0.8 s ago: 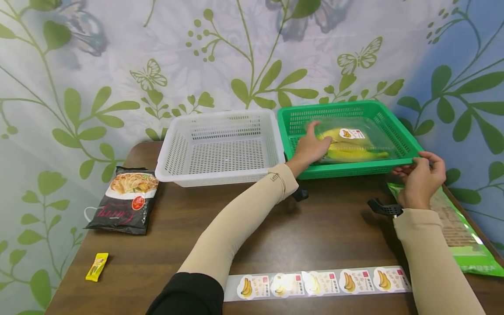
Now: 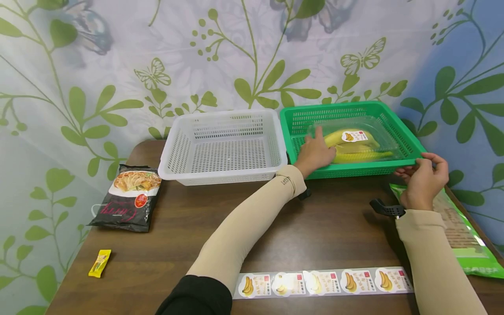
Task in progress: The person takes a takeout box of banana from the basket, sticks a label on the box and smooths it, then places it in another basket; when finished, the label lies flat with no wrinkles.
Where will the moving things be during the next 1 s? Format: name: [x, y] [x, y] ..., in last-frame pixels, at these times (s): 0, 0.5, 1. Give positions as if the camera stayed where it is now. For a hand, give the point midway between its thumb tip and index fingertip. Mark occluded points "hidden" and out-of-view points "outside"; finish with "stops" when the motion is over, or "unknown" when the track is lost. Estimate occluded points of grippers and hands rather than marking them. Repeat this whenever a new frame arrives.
left hand: [331, 135] [326, 133] [249, 161]
right hand: [425, 156] [426, 157] [436, 156]

